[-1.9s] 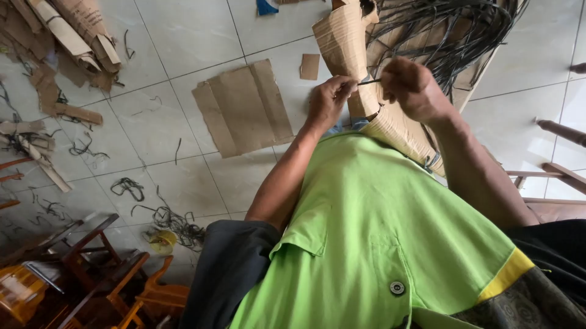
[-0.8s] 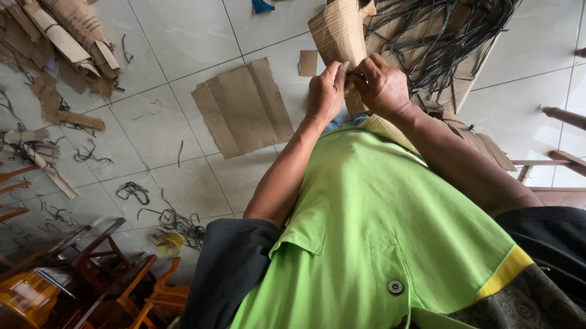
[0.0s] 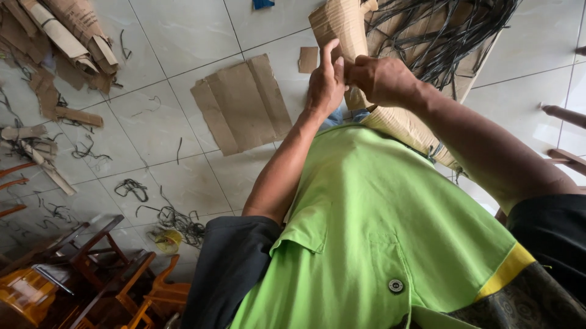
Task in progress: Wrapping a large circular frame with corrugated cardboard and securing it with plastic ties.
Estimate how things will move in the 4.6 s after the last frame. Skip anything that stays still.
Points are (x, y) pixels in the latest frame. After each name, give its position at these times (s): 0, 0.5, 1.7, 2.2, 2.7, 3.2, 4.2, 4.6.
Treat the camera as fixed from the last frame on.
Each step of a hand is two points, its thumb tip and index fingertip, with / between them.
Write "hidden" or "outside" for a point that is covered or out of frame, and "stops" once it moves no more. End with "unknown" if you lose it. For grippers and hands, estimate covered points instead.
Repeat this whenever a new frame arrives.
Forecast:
black plastic tie: (348, 80) (352, 87) (357, 78) (375, 73) (363, 73) (357, 71) stops
left hand: (340, 60)/(339, 43) (343, 92)/(348, 83) (344, 94)/(338, 97) (355, 77)/(361, 79) (366, 81)/(366, 75) (363, 75)/(363, 75) (357, 82)/(354, 57) (351, 79)/(355, 59)
right hand: (352, 82)/(347, 84) (356, 79)/(354, 82) (364, 61)/(383, 67) (391, 66)/(400, 78) (376, 57)/(368, 54) (367, 69)/(370, 80) (364, 77)/(359, 71) (369, 74)/(363, 82)

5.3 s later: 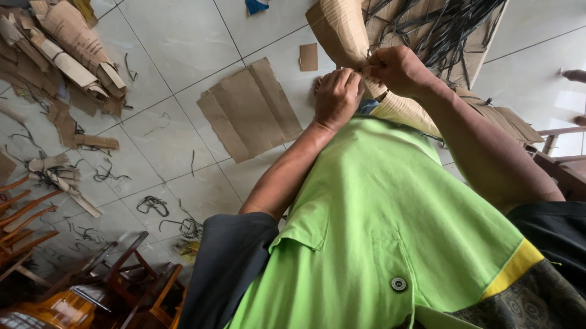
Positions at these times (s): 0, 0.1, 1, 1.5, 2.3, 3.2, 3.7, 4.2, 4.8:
black plastic tie: hidden hidden hidden hidden outside (425, 28) (347, 28) (350, 29) (370, 13)
left hand: (358, 76)/(356, 79) (356, 79)/(356, 80) (361, 37)/(316, 19) (349, 38)/(329, 28) (353, 31)/(334, 22) (408, 73)/(402, 83) (345, 18)/(348, 11) outside outside
right hand: (366, 72)/(367, 75) (365, 72)/(366, 74) (353, 92)/(376, 58) (404, 50)/(395, 48) outside (436, 24)/(390, 20) (352, 65)/(344, 85) (378, 71)/(370, 91) (380, 26)/outside

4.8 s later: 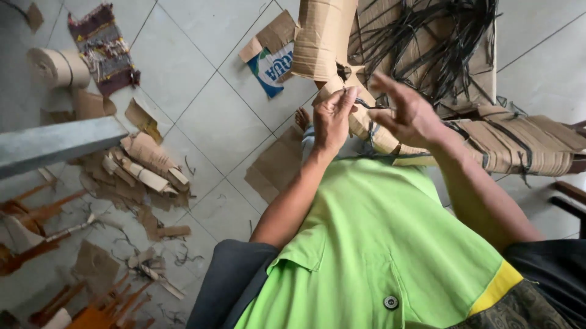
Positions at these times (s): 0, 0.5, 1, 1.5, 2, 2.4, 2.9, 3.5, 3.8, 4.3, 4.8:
black plastic tie: (363, 103) (359, 69) (337, 51) (367, 18) (384, 81) (345, 63) (295, 39) (327, 27) (325, 39) (320, 41) (311, 29)
left hand: (353, 92)/(361, 90) (300, 63)/(288, 43) (329, 33)/(300, 15) (328, 47)/(295, 29) (300, 22)/(304, 30) (335, 73)/(344, 75) (289, 38)/(297, 41) (326, 27)/(328, 28) (331, 50)/(336, 51) (327, 40)/(328, 46) (310, 26)/(317, 35)
right hand: (374, 116)/(375, 71) (356, 74)/(355, 66) (333, 67)/(335, 74) (363, 26)/(360, 25) (334, 25)/(333, 39) (348, 39)/(346, 48) (346, 39)/(345, 30) (336, 41)/(338, 33) (321, 40)/(324, 28) (324, 36)/(326, 30) (326, 20)/(328, 31)

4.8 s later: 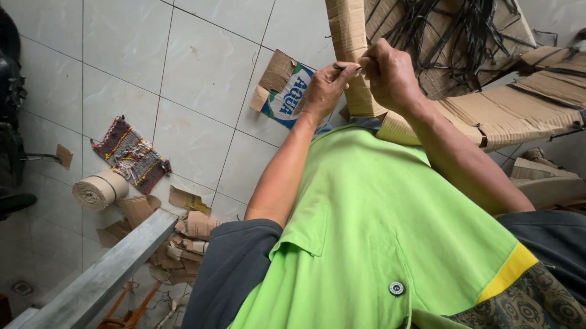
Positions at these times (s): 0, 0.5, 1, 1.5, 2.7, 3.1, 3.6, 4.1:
black plastic tie: (353, 69) (363, 64) (370, 68) (356, 60) (357, 66) (360, 68) (360, 70) (367, 67)
left hand: (355, 68)/(359, 71) (372, 66)/(372, 61) (360, 63)/(358, 73) (355, 58)/(349, 74) (356, 75)/(349, 78) (342, 76)/(338, 84) (358, 64)/(358, 74) (364, 73)/(363, 70)
right hand: (364, 55)/(369, 63) (404, 49)/(403, 55) (401, 57)/(405, 63) (360, 70)/(362, 59) (360, 66)/(360, 71) (372, 49)/(382, 58) (363, 85)/(360, 82) (372, 67)/(378, 72)

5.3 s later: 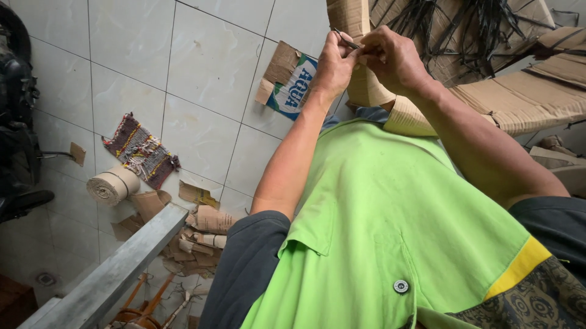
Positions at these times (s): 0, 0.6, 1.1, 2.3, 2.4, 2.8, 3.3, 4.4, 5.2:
black plastic tie: (353, 45) (358, 39) (356, 40) (362, 59) (362, 61) (363, 57) hidden (363, 60) (363, 60)
left hand: (363, 49)/(351, 42) (357, 60)/(348, 30) (360, 58)/(350, 30) (354, 64)/(355, 66) (354, 64)/(356, 65) (347, 70)/(348, 70) (322, 60)/(311, 47) outside outside
right hand: (362, 57)/(367, 44) (364, 50)/(366, 49) (364, 56)/(365, 55) (359, 55)/(369, 60) (363, 52)/(375, 61) (385, 36)/(385, 43) (344, 48)/(356, 27) (356, 35)/(359, 18) outside/(434, 0)

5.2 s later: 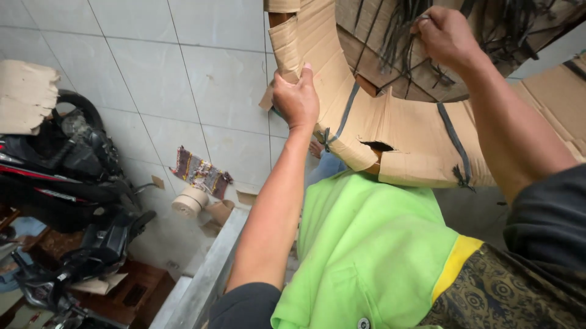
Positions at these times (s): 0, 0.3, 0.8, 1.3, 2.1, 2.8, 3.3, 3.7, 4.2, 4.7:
black plastic tie: (421, 18) (468, 61) (352, 139) (393, 136) (313, 126) (309, 135) (312, 117) (387, 61) (346, 52) (342, 57)
left hand: (306, 65)/(293, 73) (308, 71)/(265, 65) (336, 95)/(350, 90) (343, 148)/(348, 136) (280, 103)/(300, 99) (241, 94)/(258, 91) (276, 94)/(291, 94) (269, 56)/(280, 59) (312, 48)/(318, 53) (270, 67)/(283, 70)
right hand: (423, 19)/(416, 32) (468, 87)/(451, 82) (379, 182)/(379, 179) (456, 96)/(433, 91) (339, 146)/(330, 150) (367, 158)/(388, 123) (339, 138)/(327, 140) (391, 71)/(383, 66) (347, 55)/(340, 61) (347, 65)/(344, 55)

